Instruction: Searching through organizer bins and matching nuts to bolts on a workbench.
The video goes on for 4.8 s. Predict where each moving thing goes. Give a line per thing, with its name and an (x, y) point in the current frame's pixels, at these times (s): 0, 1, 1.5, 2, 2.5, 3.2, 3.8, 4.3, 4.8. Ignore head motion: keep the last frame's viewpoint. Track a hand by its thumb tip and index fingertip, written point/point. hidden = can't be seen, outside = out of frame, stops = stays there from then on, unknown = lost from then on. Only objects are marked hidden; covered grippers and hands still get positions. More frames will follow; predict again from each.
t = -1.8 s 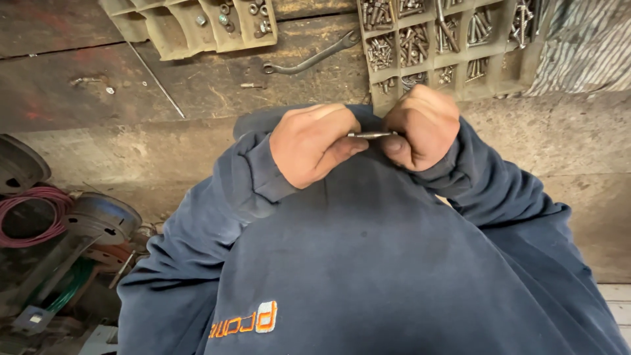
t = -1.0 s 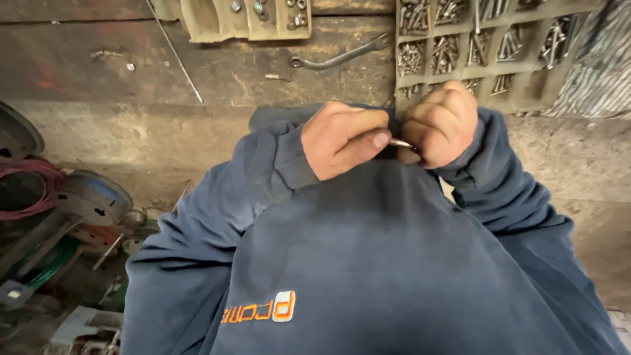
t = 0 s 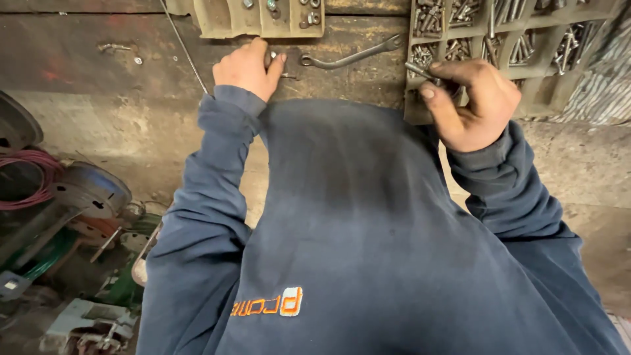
long shiny steel bolt: (422, 73) (441, 61) (399, 99) (397, 113) (399, 124) (386, 123) (388, 142) (393, 140) (391, 135)
shiny silver hex nut: hidden hidden (375, 93) (380, 109) (379, 118) (373, 123) (372, 140) (376, 139) (377, 134)
right hand: (427, 83)/(444, 72) (445, 75)/(460, 62) (419, 116)/(431, 106) (412, 123)/(429, 113) (401, 141)/(416, 113) (409, 127)/(416, 115) (410, 138)/(409, 139) (396, 150)/(410, 129) (412, 140)/(411, 134)

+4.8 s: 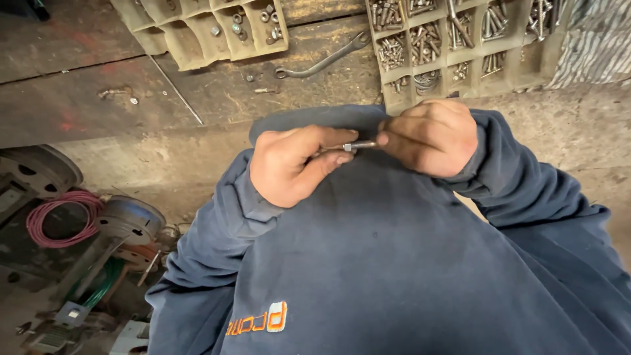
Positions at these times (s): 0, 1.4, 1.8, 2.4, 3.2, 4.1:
long shiny steel bolt: (364, 145) (373, 145) (362, 140) (361, 138) (361, 131) (355, 135)
left hand: (344, 155)/(349, 135) (358, 150)/(344, 149) (353, 139)/(344, 136) (349, 134)/(339, 134) (349, 118)/(336, 119) (346, 137)/(328, 131)
right hand: (389, 145)/(383, 141) (366, 150)/(378, 129) (368, 137)/(379, 137) (359, 147)/(367, 128) (357, 137)/(373, 121) (371, 134)/(378, 152)

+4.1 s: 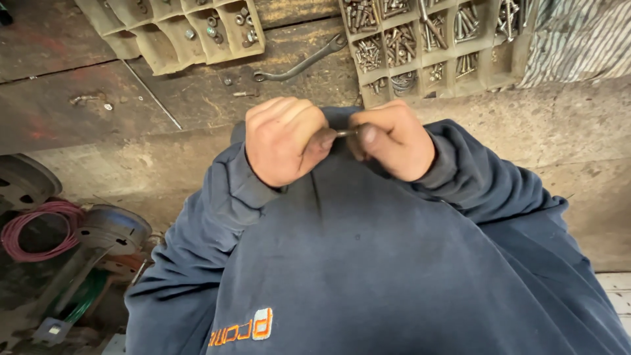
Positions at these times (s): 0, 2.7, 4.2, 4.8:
left hand: (334, 135)/(315, 130) (349, 145)/(350, 122) (345, 137)/(340, 127) (348, 136)/(345, 122)

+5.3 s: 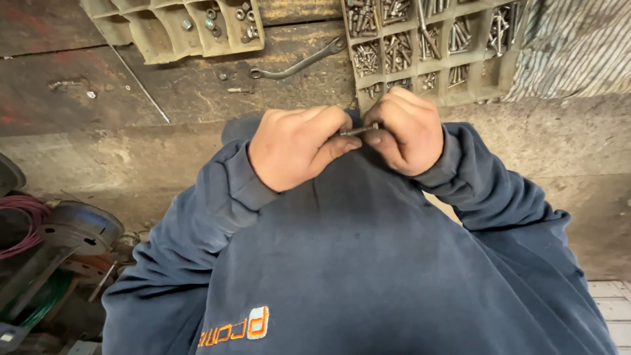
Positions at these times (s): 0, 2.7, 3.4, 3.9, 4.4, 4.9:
shiny silver hex nut: hidden (334, 121) (337, 113) (342, 129) stops
dark steel bolt: hidden hidden (382, 106) (362, 132) (360, 136) (355, 132)
left hand: (356, 145)/(339, 129) (342, 134)/(342, 119) (343, 125)/(344, 108) (343, 139)/(348, 119) (344, 142)/(349, 122) (347, 139)/(341, 122)
right hand: (367, 127)/(373, 123) outside (385, 126)/(385, 79) (370, 140)/(360, 129) (373, 139)/(364, 132) (359, 138)/(362, 118)

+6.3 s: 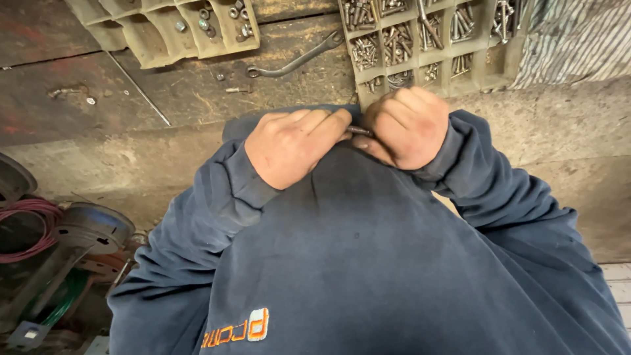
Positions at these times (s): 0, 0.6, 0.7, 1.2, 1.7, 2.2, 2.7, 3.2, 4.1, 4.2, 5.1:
shiny silver hex nut: hidden hidden (345, 130) (337, 123) (329, 117) (318, 98) (324, 104) (319, 94) (324, 98) stops
short steel bolt: hidden hidden hidden hidden hidden (351, 43) (337, 105) (382, 20) hidden hidden hidden
left hand: (345, 136)/(345, 117) (352, 139)/(338, 126) (352, 141)/(337, 127) (326, 113)/(317, 125) (337, 127)/(331, 116) (324, 109)/(325, 85) (329, 115)/(330, 89) (319, 102)/(331, 84) (327, 107)/(335, 87) stops
right hand: (355, 140)/(371, 122) (358, 128)/(367, 125) (362, 126)/(366, 119) (428, 80)/(429, 96) (418, 22)/(419, 7) (362, 48)/(368, 36) (345, 114)/(352, 97) (393, 27)/(396, 11) (377, 26)/outside (365, 22)/outside (382, 28)/(376, 10)

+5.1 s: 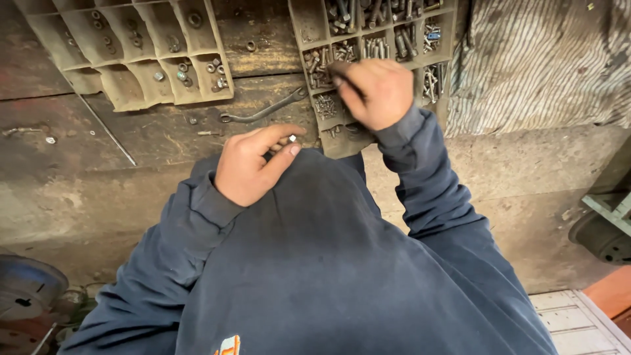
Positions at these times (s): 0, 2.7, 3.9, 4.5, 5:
shiny silver hex nut: (293, 138) (274, 129) (289, 133) stops
left hand: (296, 147)/(301, 128) (266, 136)/(280, 118) (283, 138)/(295, 121) stops
right hand: (338, 83)/(332, 69) (392, 15)/outside (303, 146)/(311, 132) (298, 142)/(312, 132) (299, 142)/(314, 123)

